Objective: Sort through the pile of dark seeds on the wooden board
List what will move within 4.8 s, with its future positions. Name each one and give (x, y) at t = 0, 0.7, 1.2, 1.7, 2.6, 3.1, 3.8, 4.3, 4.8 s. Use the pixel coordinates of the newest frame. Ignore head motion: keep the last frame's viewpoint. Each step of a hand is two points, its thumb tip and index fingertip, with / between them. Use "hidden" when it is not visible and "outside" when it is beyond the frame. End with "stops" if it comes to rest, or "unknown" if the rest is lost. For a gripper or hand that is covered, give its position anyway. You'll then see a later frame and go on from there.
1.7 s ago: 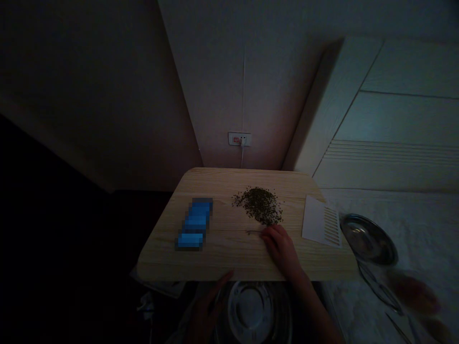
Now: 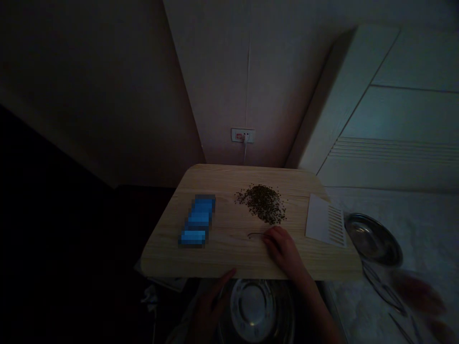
clear curved plastic scraper: (258, 237) (259, 235) (258, 247) (261, 273) (260, 219) (255, 223) (254, 217) (253, 212) (283, 215)
right hand: (267, 240)/(263, 240) (268, 238)/(263, 239) (267, 248)/(263, 250) (271, 270)/(269, 273) (267, 226)/(263, 226) (262, 230)/(258, 228) (260, 225)/(256, 226) (258, 219)/(255, 219) (287, 223)/(283, 220)

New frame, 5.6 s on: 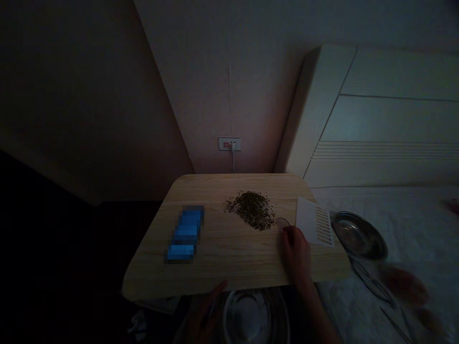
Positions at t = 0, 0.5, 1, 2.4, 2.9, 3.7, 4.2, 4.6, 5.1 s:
clear curved plastic scraper: (283, 224) (282, 226) (280, 228) (280, 231) (283, 231) (272, 237) (284, 236) (285, 255) (283, 258)
right hand: (286, 233)/(283, 232) (285, 235)/(283, 235) (284, 236)/(282, 239) (286, 237)/(286, 242) (289, 236)/(286, 242) (278, 241)/(276, 245) (290, 245)/(287, 247) (295, 267)/(292, 270) (292, 270)/(289, 272)

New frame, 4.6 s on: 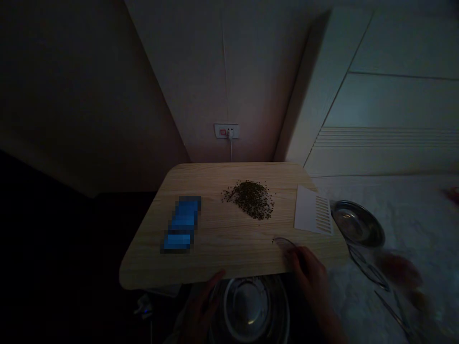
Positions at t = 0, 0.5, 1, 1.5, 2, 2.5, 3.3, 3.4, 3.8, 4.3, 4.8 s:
clear curved plastic scraper: (283, 244) (282, 246) (277, 251) (274, 261) (284, 239) (278, 238) (268, 251) (266, 259) (267, 250) stops
right hand: (293, 256)/(290, 258) (291, 258)/(288, 260) (286, 263)/(283, 265) (283, 273)/(280, 275) (291, 251)/(287, 251) (284, 248)/(281, 248) (279, 260)/(276, 252) (278, 267)/(275, 258) (278, 260)/(276, 253) (277, 256)/(274, 252) (277, 256)/(273, 253)

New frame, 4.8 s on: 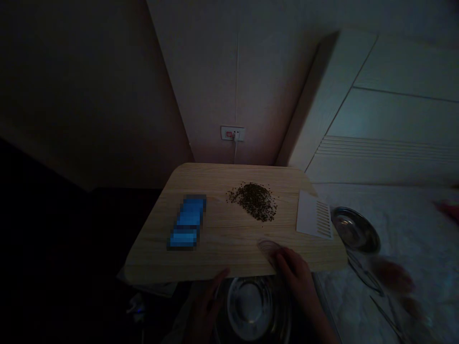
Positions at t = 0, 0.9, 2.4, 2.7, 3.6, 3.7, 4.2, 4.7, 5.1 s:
clear curved plastic scraper: (270, 247) (269, 247) (284, 224) (283, 226) (282, 227) (282, 227) (280, 228) (278, 228) (276, 229)
right hand: (279, 257)/(276, 255) (279, 257)/(276, 253) (290, 232)/(285, 231) (289, 235)/(284, 234) (287, 235)/(284, 237) (287, 235)/(284, 236) (285, 235)/(283, 238) stops

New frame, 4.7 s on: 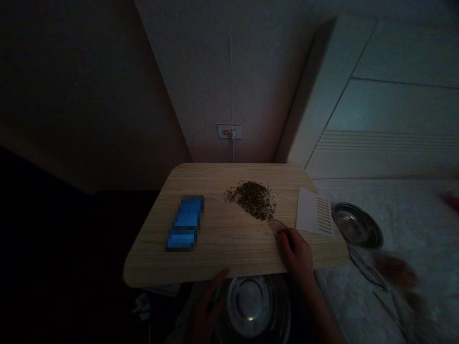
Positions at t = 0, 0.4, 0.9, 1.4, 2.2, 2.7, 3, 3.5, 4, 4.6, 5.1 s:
clear curved plastic scraper: (277, 226) (276, 228) (271, 228) (272, 227) (269, 226) (269, 227) (269, 228) (267, 230) (265, 233) (260, 245) (262, 262)
right hand: (283, 234)/(280, 236) (282, 236)/(278, 237) (280, 237)/(277, 240) (278, 237)/(276, 238) (280, 238)/(276, 225) (280, 238)/(274, 226) (280, 239)/(274, 228) (281, 239)/(276, 226) (280, 240)/(273, 227) (275, 248)/(266, 235) (275, 256)/(266, 248)

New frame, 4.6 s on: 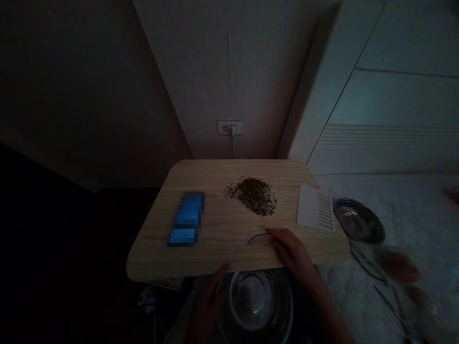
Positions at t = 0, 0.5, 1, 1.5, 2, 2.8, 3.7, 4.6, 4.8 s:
clear curved plastic scraper: (260, 240) (262, 256) (286, 217) (281, 219) (282, 218) (281, 218) (283, 221) (278, 224) (276, 226)
right hand: (276, 243)/(267, 230) (275, 251)/(267, 243) (296, 229)/(297, 217) (291, 231)/(291, 219) (291, 230)/(291, 219) (291, 231)/(291, 219) (295, 232)/(295, 222) (290, 234)/(287, 223) (289, 235)/(286, 224)

